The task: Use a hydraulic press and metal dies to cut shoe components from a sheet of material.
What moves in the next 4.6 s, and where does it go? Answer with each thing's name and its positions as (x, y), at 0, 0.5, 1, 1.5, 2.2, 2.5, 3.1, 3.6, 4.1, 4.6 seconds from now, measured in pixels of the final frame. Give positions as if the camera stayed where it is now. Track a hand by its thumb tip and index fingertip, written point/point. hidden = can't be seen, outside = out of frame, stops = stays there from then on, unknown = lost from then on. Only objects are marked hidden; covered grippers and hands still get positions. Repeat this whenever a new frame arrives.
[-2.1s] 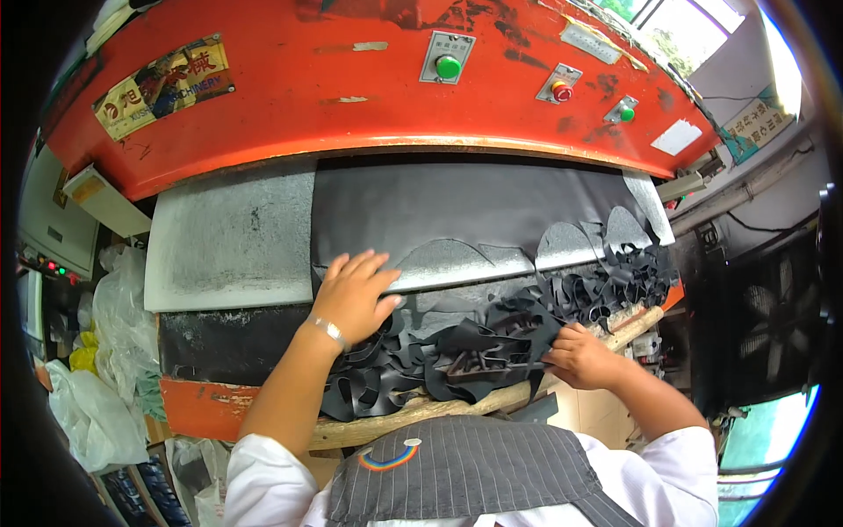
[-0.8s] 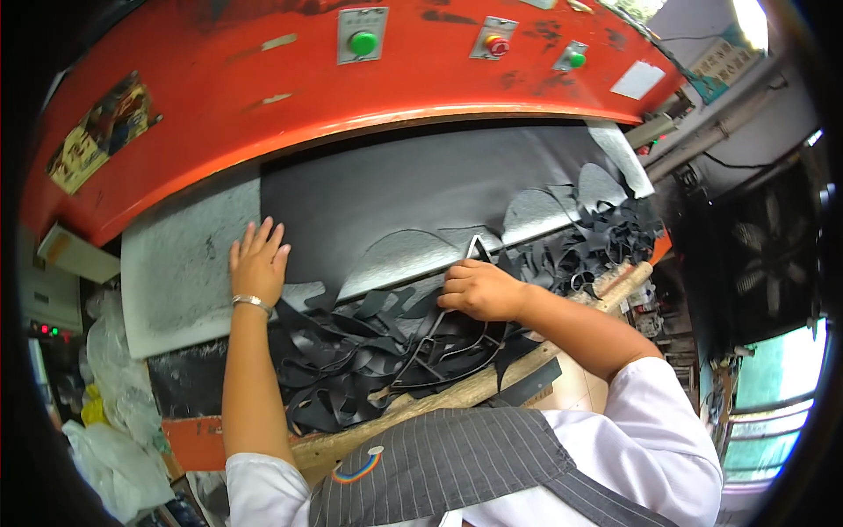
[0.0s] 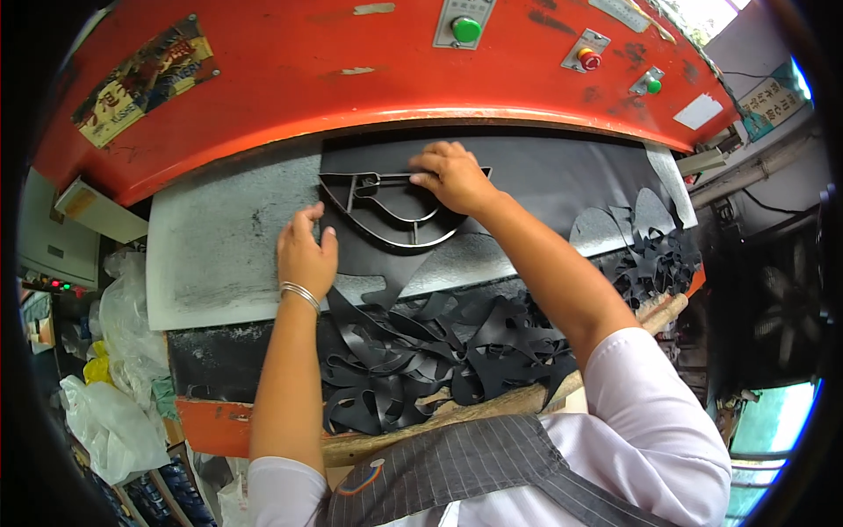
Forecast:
arch-shaped metal cutting die: (403, 208) (398, 207) (411, 224) (411, 224) (411, 224) (411, 224) (407, 253) (592, 334) (457, 201) (428, 195)
left hand: (325, 230)/(315, 212) (303, 212)/(297, 199) (300, 232)/(291, 230) (499, 219)/(470, 239) (441, 384)/(425, 377) (405, 300)/(389, 281) (359, 279)/(371, 250) (522, 321)/(528, 310) (301, 385)/(266, 377) (331, 241)/(319, 222)
right hand: (417, 187)/(417, 171) (439, 245)/(456, 208) (525, 191)/(544, 162) (668, 153)/(676, 148) (466, 386)/(459, 372) (456, 353)/(445, 319) (418, 302)/(421, 239) (558, 322)/(553, 313) (480, 182)/(494, 176) (464, 187)/(476, 176)

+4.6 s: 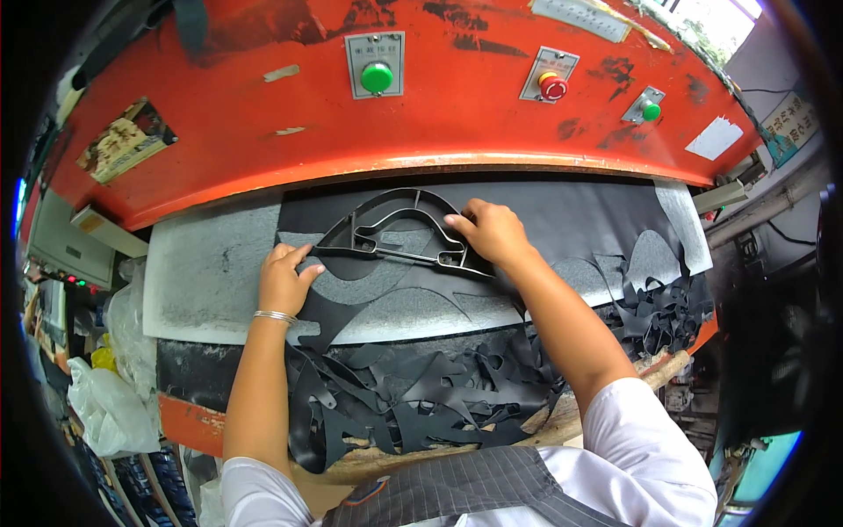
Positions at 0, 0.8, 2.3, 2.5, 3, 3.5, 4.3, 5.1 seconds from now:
arch-shaped metal cutting die: (402, 235) (406, 226) hidden hidden hidden (393, 225) (509, 332) (510, 223)
left hand: (316, 271)/(307, 251) (293, 268)/(288, 261) (388, 197)/(378, 211) (376, 329)/(362, 338) (390, 423)/(386, 416) (379, 420)/(380, 405) (506, 385)/(500, 346) (356, 403)/(297, 396)
right hand: (449, 227)/(467, 215) (484, 286)/(490, 242) (700, 150)/(716, 155) (614, 250)/(626, 227) (437, 428)/(435, 413) (435, 251)/(453, 192) (490, 443)/(492, 363) (494, 276)/(484, 254)

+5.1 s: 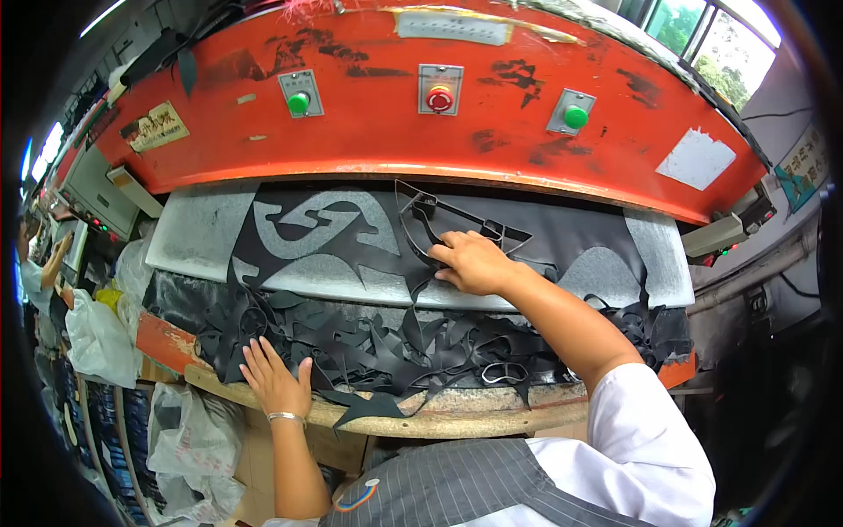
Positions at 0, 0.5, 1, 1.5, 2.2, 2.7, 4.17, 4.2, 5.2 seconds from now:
arch-shaped metal cutting die: (454, 227) (446, 225) (458, 231) (441, 239) (441, 239) (441, 239) (562, 287) (550, 274) (469, 229)
left hand: (302, 361)/(257, 340) (404, 282)/(397, 255) (415, 274)/(409, 251) (294, 194)/(302, 200) (434, 416)/(429, 391) (418, 414)/(411, 392) (329, 321)/(338, 330) (311, 333)/(302, 332) (386, 251)/(382, 237)
right hand: (441, 277)/(435, 255) (467, 270)/(470, 231) (473, 274)/(495, 252) (625, 166)/(652, 149) (455, 419)/(450, 391) (451, 384)/(444, 357) (584, 258)/(588, 252) (573, 247)/(580, 243) (518, 283)/(528, 241)

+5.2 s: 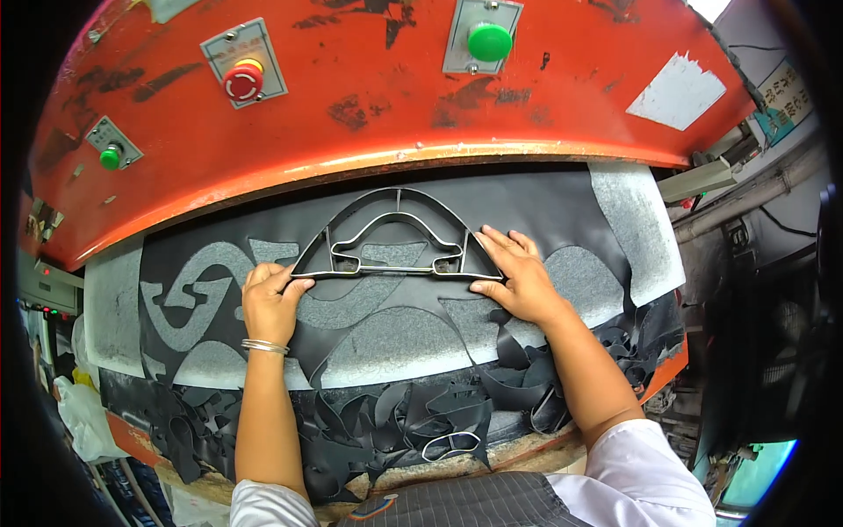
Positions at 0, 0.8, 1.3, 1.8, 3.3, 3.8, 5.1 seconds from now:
arch-shaped metal cutting die: (396, 241) (393, 249) hidden hidden (348, 327) (352, 360) (467, 199)
left hand: (307, 284)/(298, 267) (247, 257)/(238, 247) (255, 349)/(250, 362) (419, 435)/(417, 416) (315, 403)/(367, 356) (306, 420)/(364, 365) (443, 266)/(430, 242)
right hand: (474, 290)/(480, 234) (485, 269)/(503, 208) (475, 340)/(489, 318) (447, 420)/(441, 411) (393, 445)/(396, 395) (442, 438)/(390, 417) (495, 243)/(513, 211)

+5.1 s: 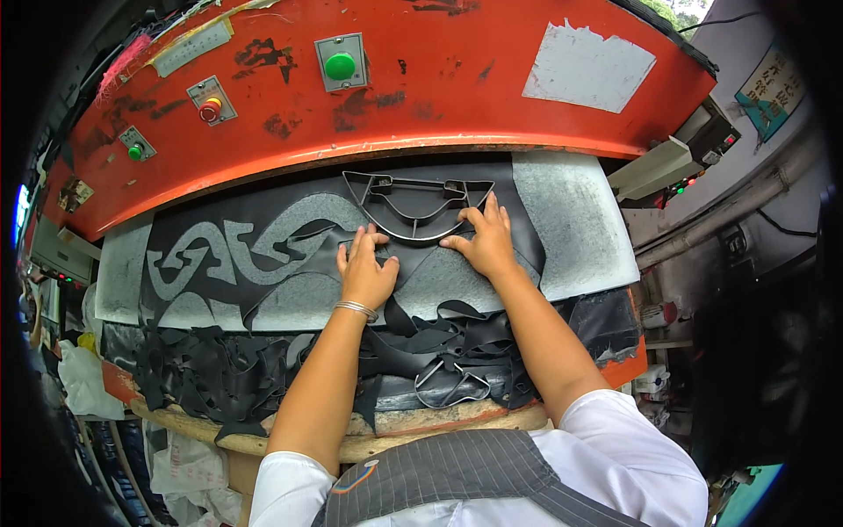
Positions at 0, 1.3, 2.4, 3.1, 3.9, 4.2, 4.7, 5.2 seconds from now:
arch-shaped metal cutting die: (418, 206) hidden (479, 186) (421, 320) (402, 372) (402, 370) (448, 210) (443, 212)
left hand: (392, 263)/(382, 242) (334, 388)/(338, 372) (452, 403)/(443, 405) (383, 342)/(418, 330) (350, 392)/(398, 387) (275, 354)/(306, 371) (228, 371)/(221, 382) (365, 226)/(359, 209)
right hand: (442, 245)/(462, 217) (425, 394)/(425, 366) (518, 223)/(502, 171) (451, 382)/(454, 306) (405, 377)/(379, 378) (443, 334)/(439, 325) (474, 228)/(482, 223) (491, 261)/(511, 233)

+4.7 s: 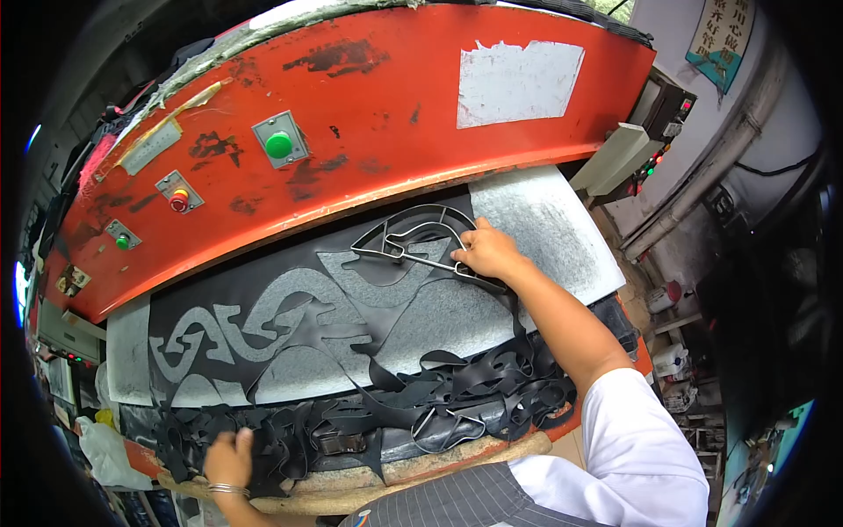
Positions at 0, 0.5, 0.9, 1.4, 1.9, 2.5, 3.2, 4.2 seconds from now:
arch-shaped metal cutting die: (424, 244) (418, 248) (426, 251) (424, 256) (408, 260) (415, 254) (412, 269) (406, 270)
left hand: (244, 430)/(240, 441) (348, 276)/(339, 260) (346, 268)/(337, 250) (336, 266)/(328, 247) (315, 273)/(307, 252) (321, 271)/(312, 248) (316, 288)/(310, 264) (307, 288)/(297, 264)
right hand: (452, 256)/(460, 249) (474, 285)/(489, 253) (492, 307)/(503, 274) (494, 317)/(506, 281) (486, 329)/(496, 290) (493, 320)/(504, 283) (495, 330)/(504, 292) (503, 340)/(508, 297)

